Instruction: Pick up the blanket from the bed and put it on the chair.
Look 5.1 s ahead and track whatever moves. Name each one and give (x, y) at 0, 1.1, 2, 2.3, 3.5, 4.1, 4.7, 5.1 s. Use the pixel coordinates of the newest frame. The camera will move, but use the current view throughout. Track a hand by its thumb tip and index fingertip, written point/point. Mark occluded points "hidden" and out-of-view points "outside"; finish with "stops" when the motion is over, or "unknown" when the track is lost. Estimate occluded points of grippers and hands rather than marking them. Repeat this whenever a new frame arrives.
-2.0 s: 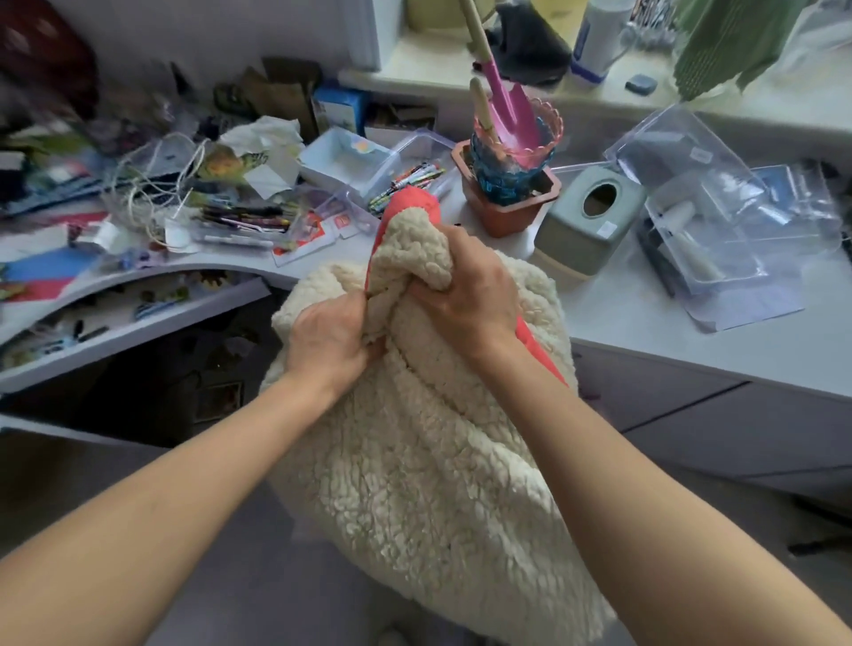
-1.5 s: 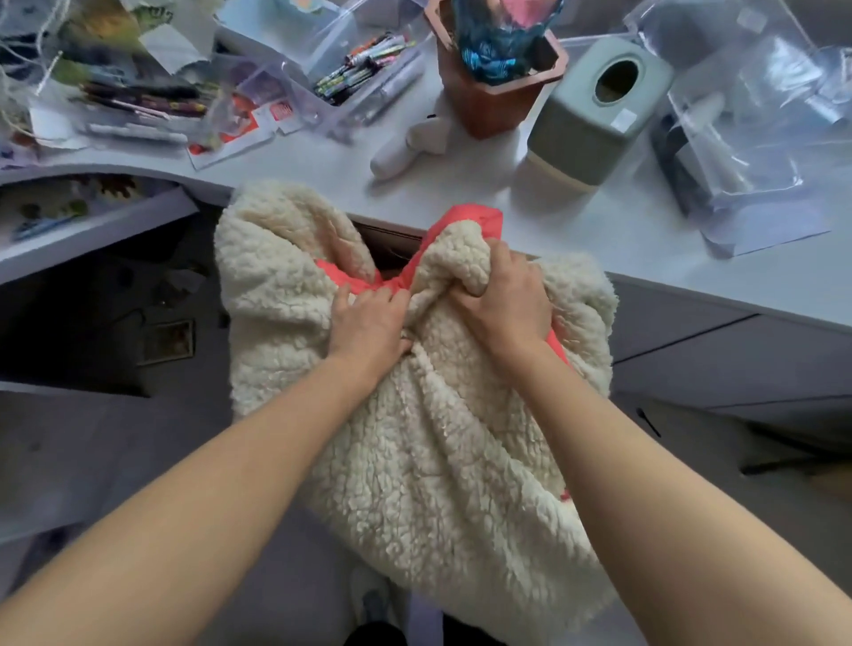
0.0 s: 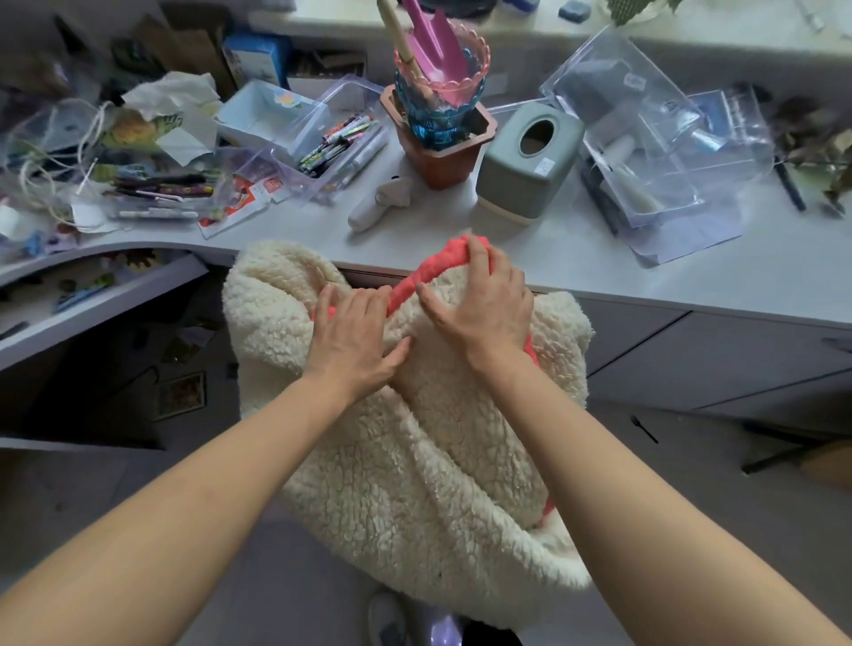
cream fleece blanket with red trim: (413, 433) (430, 441) (366, 408) (368, 403) (384, 412) (392, 343) (407, 392) (407, 390)
left hand: (408, 337)/(384, 289) (445, 355)/(434, 345) (312, 270)/(296, 272) (329, 299)/(312, 287) (394, 326)/(371, 334) (384, 240)/(358, 243) (442, 309)/(395, 281) (453, 321)/(409, 298)
right hand: (422, 284)/(475, 237) (469, 277)/(501, 251) (399, 295)/(449, 254) (408, 305)/(442, 270) (463, 323)/(528, 314) (497, 226)/(519, 233) (506, 293)/(538, 289) (512, 310)/(544, 308)

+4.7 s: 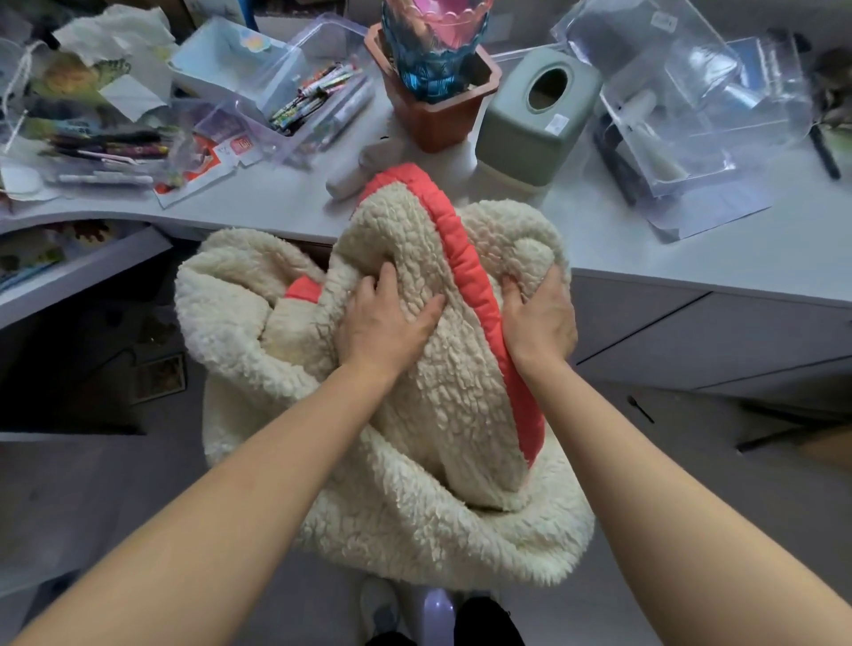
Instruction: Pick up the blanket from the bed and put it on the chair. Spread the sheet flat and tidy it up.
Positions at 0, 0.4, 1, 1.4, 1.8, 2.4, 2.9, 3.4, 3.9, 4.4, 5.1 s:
cream fleece blanket with red trim: (397, 393) (397, 388) (402, 413) (396, 446) (387, 525) hidden hidden hidden hidden hidden hidden
left hand: (437, 293)/(383, 260) (449, 305)/(400, 278) (440, 307)/(382, 289) (443, 322)/(375, 277) (416, 314)/(355, 263) outside unknown
right hand: (510, 273)/(546, 269) (516, 292)/(551, 290) (511, 291)/(567, 287) (512, 289)/(571, 269) (493, 289)/(544, 256) outside/(40, 23) unknown

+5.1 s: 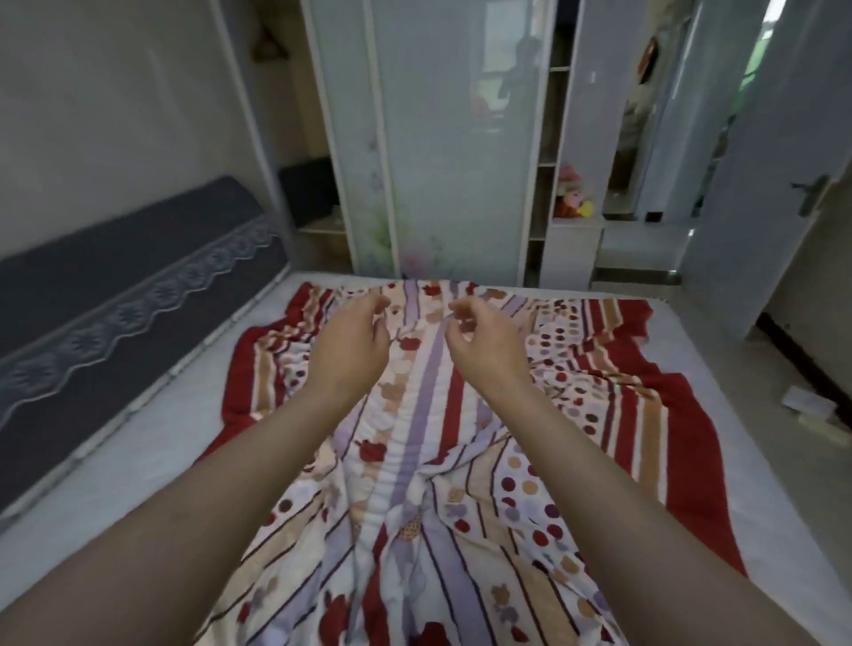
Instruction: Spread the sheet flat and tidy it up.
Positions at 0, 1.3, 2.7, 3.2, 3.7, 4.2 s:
striped and dotted bed sheet with red border: (433, 433) (433, 433) (433, 433) (433, 433) (433, 433) (223, 480)
left hand: (376, 319)/(384, 302) outside outside (43, 499)/(56, 489) (88, 543)/(93, 538) (93, 566)/(93, 569)
right hand: (447, 316)/(449, 304) outside outside (79, 481)/(85, 476) (129, 519)/(121, 517) (130, 523)/(128, 526)

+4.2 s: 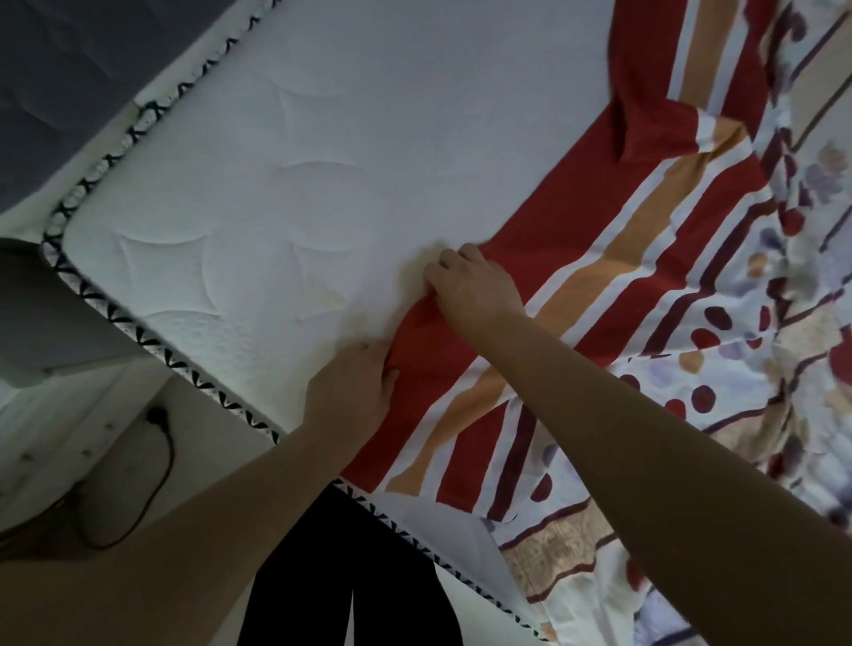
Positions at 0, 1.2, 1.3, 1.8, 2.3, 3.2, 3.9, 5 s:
striped and dotted bed sheet with red border: (692, 333) (373, 351) (352, 354) (314, 359) (370, 350) (447, 279) (435, 279) (349, 253)
left hand: (396, 363)/(387, 358) (28, 332)/(17, 323) (7, 335)/outside outside (39, 327)/(38, 312) (169, 163)/(159, 146) (159, 213)/(147, 217) (20, 232)/(33, 254)
right hand: (445, 285)/(435, 283) (84, 239)/(94, 229) (62, 241)/(71, 227) (29, 250)/(36, 237) (107, 240)/(94, 213) (256, 102)/(254, 98) (257, 143)/(262, 137) (153, 143)/(160, 120)

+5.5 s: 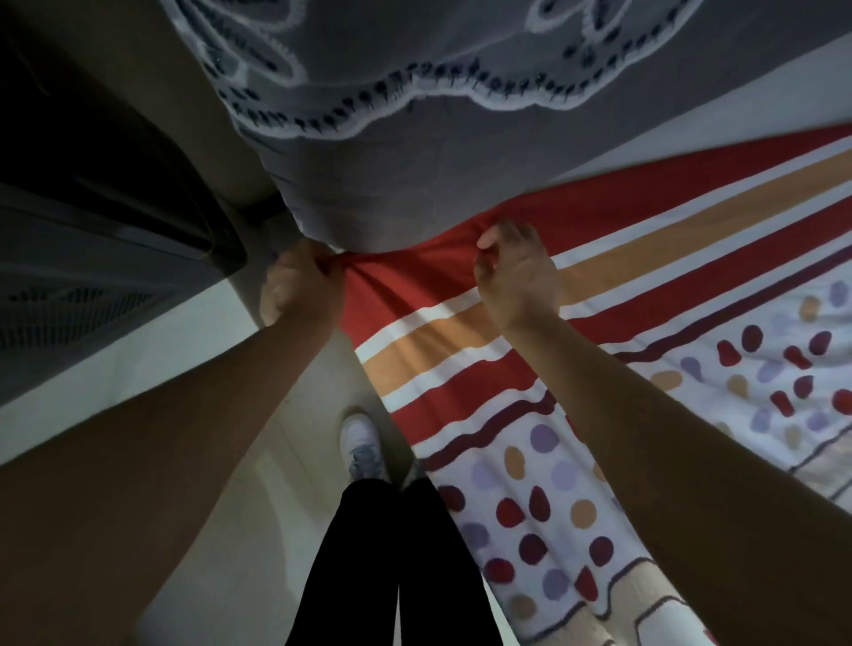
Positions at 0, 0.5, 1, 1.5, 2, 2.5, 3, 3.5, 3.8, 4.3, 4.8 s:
striped and dotted bed sheet with red border: (639, 393) (663, 402) (663, 402) (663, 402) (663, 402) (663, 402) (690, 605) (680, 625) (700, 634) outside outside
left hand: (330, 259)/(325, 259) (423, 325)/(420, 328) (561, 475)/(567, 465) (674, 636)/(676, 628) outside outside outside outside outside outside outside
right hand: (484, 254)/(484, 242) (511, 290)/(509, 287) (625, 461)/(624, 454) (703, 631)/(703, 621) outside outside outside outside outside outside outside

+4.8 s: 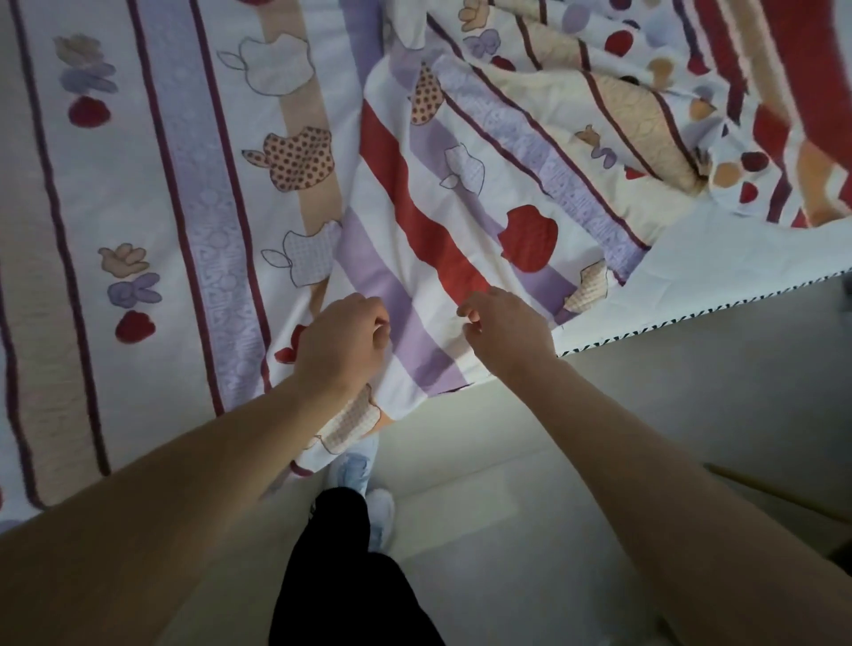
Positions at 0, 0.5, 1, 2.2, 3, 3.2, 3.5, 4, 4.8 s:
striped and dotted bed sheet with red border: (373, 187) (373, 187) (380, 201) (417, 217) (400, 166) (400, 166) (400, 166) (400, 166) (581, 109)
left hand: (379, 321)/(378, 327) (416, 308)/(402, 311) (422, 325)/(413, 325) (475, 399)/(473, 404) (514, 378)/(509, 368) (579, 331)/(572, 331) (644, 286)/(638, 282) (685, 202)/(673, 197) (647, 150)/(617, 120)
right hand: (471, 321)/(462, 311) (471, 276)/(462, 267) (489, 304)/(467, 263) (548, 359)/(539, 356) (600, 357)/(592, 352) (642, 323)/(632, 318) (708, 283)/(698, 278) (749, 197)/(742, 190) (693, 121)/(696, 102)

